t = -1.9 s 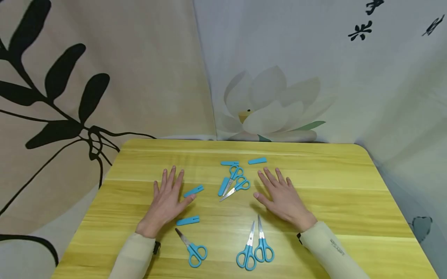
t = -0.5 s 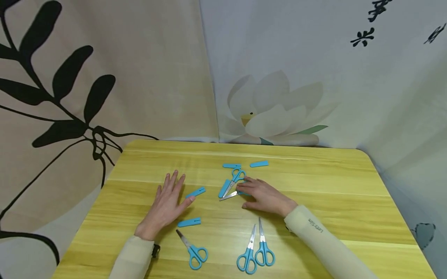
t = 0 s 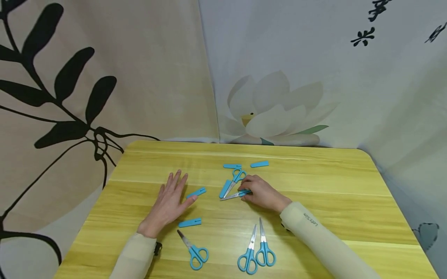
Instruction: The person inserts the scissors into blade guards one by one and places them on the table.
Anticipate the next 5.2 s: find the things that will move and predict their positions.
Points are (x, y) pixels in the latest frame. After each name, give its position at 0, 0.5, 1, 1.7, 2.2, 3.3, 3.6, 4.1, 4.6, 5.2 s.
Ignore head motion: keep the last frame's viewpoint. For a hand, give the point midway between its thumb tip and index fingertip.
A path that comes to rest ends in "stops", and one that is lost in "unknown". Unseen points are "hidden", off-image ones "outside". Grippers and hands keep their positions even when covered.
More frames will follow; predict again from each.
blue-handled scissors: (240, 194) (243, 193) (249, 193) (257, 193) (257, 194) (251, 194) (250, 195) (249, 195) stops
blue blade guard: (196, 194) (196, 194) (196, 194) (198, 194) (203, 190) (218, 194) (219, 194) (221, 195) (223, 195) (225, 195)
left hand: (187, 185) (194, 186) (198, 190) (197, 195) (203, 191) (216, 194) (217, 194) (220, 195) (222, 195) (224, 195)
right hand: (236, 195) (239, 195) (246, 193) (254, 195) (254, 196) (249, 195) (248, 196) (245, 195) stops

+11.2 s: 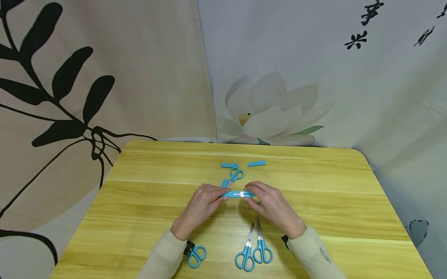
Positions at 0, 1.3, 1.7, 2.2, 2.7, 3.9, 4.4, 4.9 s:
blue-handled scissors: (244, 195) (243, 194) (243, 195) (243, 196) (244, 196) (264, 184) (277, 178) (284, 175)
blue blade guard: (231, 195) (233, 195) (233, 195) (233, 196) (233, 196) (253, 184) (267, 177) (274, 175)
left hand: (225, 195) (227, 195) (227, 195) (227, 196) (227, 197) (218, 189) (210, 189) (202, 193)
right hand: (240, 195) (238, 195) (238, 195) (239, 196) (240, 196) (261, 186) (274, 180) (280, 177)

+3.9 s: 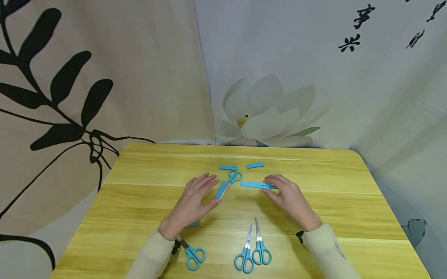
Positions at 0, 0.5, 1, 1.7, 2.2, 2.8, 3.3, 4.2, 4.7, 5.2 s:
blue-handled scissors: (262, 185) (275, 179) (281, 176) stops
blue blade guard: (250, 184) (265, 178) (272, 176) stops
left hand: (216, 191) (208, 191) (200, 195) unknown
right hand: (259, 187) (272, 181) (278, 178) (276, 178) (276, 177) (256, 180) (231, 186) (233, 190) (231, 187) (229, 189)

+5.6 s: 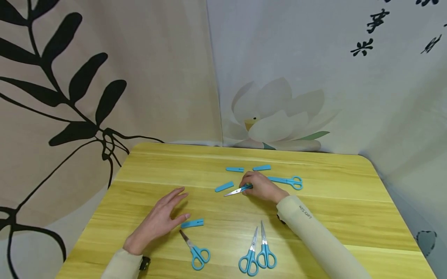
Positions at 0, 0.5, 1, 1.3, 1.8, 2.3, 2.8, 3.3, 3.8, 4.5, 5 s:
blue-handled scissors: (242, 189) (243, 188) (249, 188) (253, 190) (254, 193) (255, 195) (257, 197) (258, 197) (258, 199) (256, 201) (253, 203)
blue blade guard: (193, 224) (193, 224) (193, 224) (193, 224) (194, 223) (194, 221) (197, 215) (204, 208) (211, 205) (217, 204) (220, 204)
left hand: (185, 204) (191, 210) (193, 217) (195, 220) (194, 221) (194, 222) (199, 217) (205, 210) (210, 205) (216, 203) (219, 203)
right hand: (237, 191) (238, 190) (245, 190) (248, 192) (250, 194) (251, 196) (253, 198) (254, 198) (255, 200) (252, 202) (250, 204)

